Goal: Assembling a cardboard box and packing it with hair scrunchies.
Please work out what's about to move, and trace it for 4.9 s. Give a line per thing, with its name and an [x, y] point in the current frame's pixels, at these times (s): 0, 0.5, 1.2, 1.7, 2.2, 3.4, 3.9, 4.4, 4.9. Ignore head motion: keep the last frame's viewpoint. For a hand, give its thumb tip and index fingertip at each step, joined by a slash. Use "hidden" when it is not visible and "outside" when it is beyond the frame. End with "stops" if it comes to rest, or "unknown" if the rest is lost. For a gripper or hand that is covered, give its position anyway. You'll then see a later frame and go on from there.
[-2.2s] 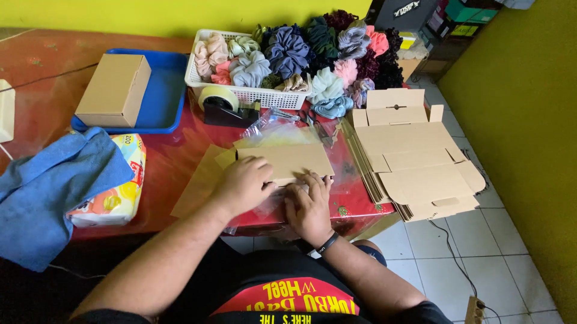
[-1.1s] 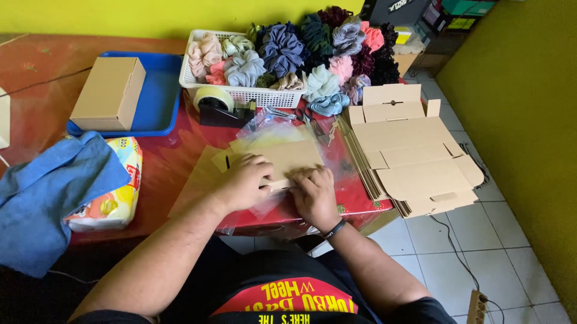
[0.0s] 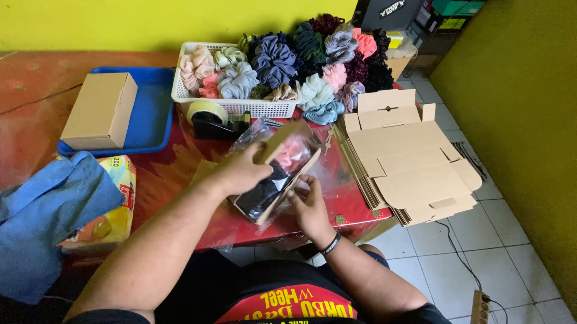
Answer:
brown cardboard box with bagged scrunchies: [276, 173] [278, 165] [273, 161] [271, 161] [275, 164] [290, 161] [281, 182] [262, 196] [250, 197]
left hand: [274, 180]/[266, 151] [261, 159]/[261, 135] [231, 153]/[225, 169] [226, 143]/[222, 163] [234, 150]/[245, 147] [291, 174]/[277, 155] [248, 154]/[230, 142] [260, 209]/[242, 162] [222, 238]/[210, 207]
right hand: [285, 191]/[298, 175] [289, 183]/[313, 150] [282, 185]/[304, 151] [279, 187]/[298, 155] [283, 186]/[303, 155] [290, 192]/[307, 160] [305, 176]/[300, 162] [291, 226]/[282, 223] [284, 159]/[281, 132]

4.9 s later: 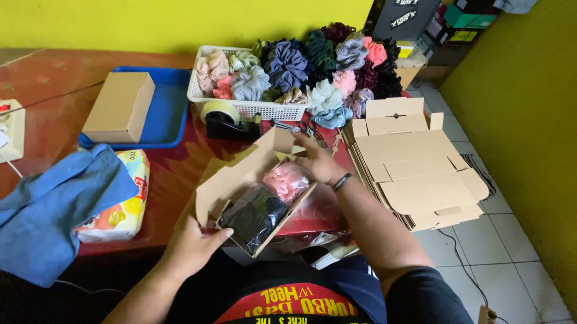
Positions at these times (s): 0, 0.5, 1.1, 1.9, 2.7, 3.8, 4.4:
brown cardboard box with bagged scrunchies: [259, 193] [258, 187] [264, 177] [265, 172] [267, 179] [269, 179] [266, 172]
left hand: [230, 231]/[220, 201] [236, 199]/[220, 183] [237, 186]/[229, 175] [240, 189]/[216, 164] [220, 174]/[221, 156] [244, 208]/[223, 170] [236, 189]/[227, 163]
right hand: [292, 159]/[291, 132] [296, 154]/[295, 154] [295, 157]/[295, 156] [306, 158]/[300, 154] [323, 141]/[315, 150] [312, 174]/[303, 155] [294, 204]/[297, 159]

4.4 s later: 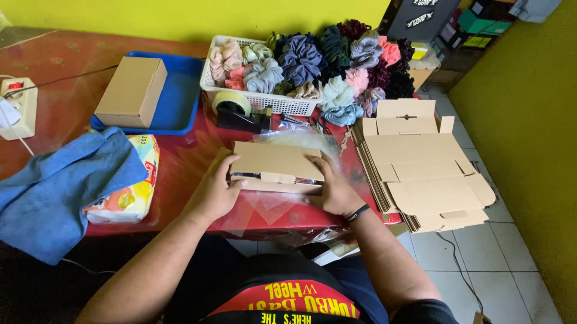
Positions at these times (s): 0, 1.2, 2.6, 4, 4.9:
brown cardboard box with bagged scrunchies: [277, 167] [289, 229] [286, 251] [292, 255] [294, 252]
left hand: [247, 183]/[239, 156] [263, 182]/[272, 170] [260, 233]/[275, 210] [263, 262]/[281, 210] [266, 260]/[282, 204]
right hand: [304, 201]/[309, 156] [364, 236]/[336, 248] [299, 233]/[294, 221] [304, 240]/[295, 226] [310, 228]/[292, 209]

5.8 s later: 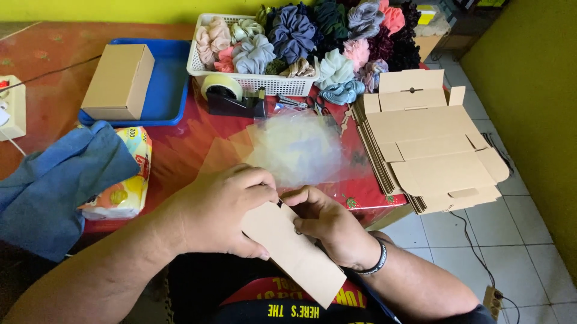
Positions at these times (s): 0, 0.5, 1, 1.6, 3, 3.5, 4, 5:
brown cardboard box with bagged scrunchies: [290, 248] [294, 244] [294, 242] [282, 239] [273, 204] [274, 189] [279, 188] [288, 186]
left hand: [262, 258]/[272, 203] [265, 258]/[267, 201] [269, 263]/[261, 207] [272, 264]/[270, 201] [274, 219]/[258, 174] [255, 201]/[224, 153] [246, 190]/[230, 153] [243, 192]/[244, 164]
right hand: [293, 225]/[287, 206] [302, 221]/[278, 206] [288, 222]/[282, 208] [282, 272]/[284, 209] [297, 247]/[314, 180] [299, 218]/[303, 166] [337, 205]/[342, 164] [345, 189]/[359, 144]

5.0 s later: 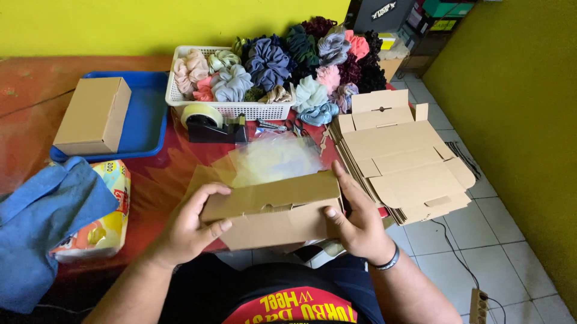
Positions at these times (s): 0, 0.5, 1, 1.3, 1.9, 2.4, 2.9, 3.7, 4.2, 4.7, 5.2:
brown cardboard box with bagged scrunchies: [273, 211] [274, 231] [278, 221] [283, 217] [269, 185] [243, 127] [250, 137] [236, 130] [237, 129] [251, 132] [252, 133]
left hand: [229, 221]/[228, 193] [283, 240]/[276, 213] [279, 216]/[271, 193] [277, 209]/[268, 181] [264, 187]/[247, 167] [253, 136]/[225, 110] [241, 147]/[236, 116] [241, 142]/[237, 117] [243, 145]/[231, 112] [252, 149]/[244, 113] [261, 154]/[253, 114]
right hand: [328, 210]/[338, 166] [316, 217]/[305, 175] [315, 198]/[326, 155] [298, 205]/[313, 164] [288, 195]/[287, 165] [287, 117]/[277, 108] [272, 137]/[259, 128] [258, 153]/[256, 119] [254, 155]/[253, 121] [264, 149]/[269, 110] [258, 158]/[271, 113]

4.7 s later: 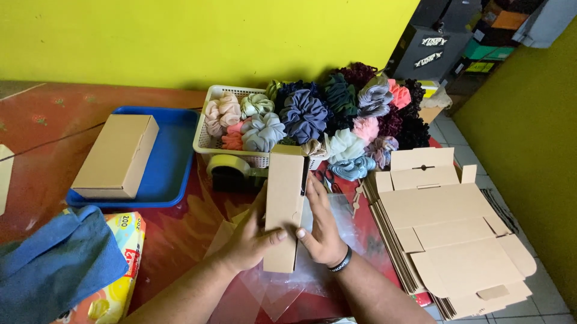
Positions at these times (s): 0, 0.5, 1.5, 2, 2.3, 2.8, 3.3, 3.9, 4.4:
brown cardboard box with bagged scrunchies: [286, 207] [288, 211] [299, 194] [294, 197] [311, 178] [277, 192] [291, 174] [292, 152] [93, 42]
left hand: [286, 231]/[279, 179] [297, 243]/[290, 187] [288, 228]/[268, 181] [281, 214]/[271, 183] [268, 213]/[257, 180] [274, 216]/[256, 169] [285, 222]/[269, 185] [269, 206]/[252, 180] [79, 120]/[76, 107]
right hand: [299, 230]/[309, 182] [293, 245]/[311, 185] [312, 200]/[309, 181] [304, 203]/[301, 190] [329, 201]/[326, 180] [317, 204]/[323, 166] [295, 210]/[299, 177] [294, 211]/[294, 177] [286, 215]/[283, 197]

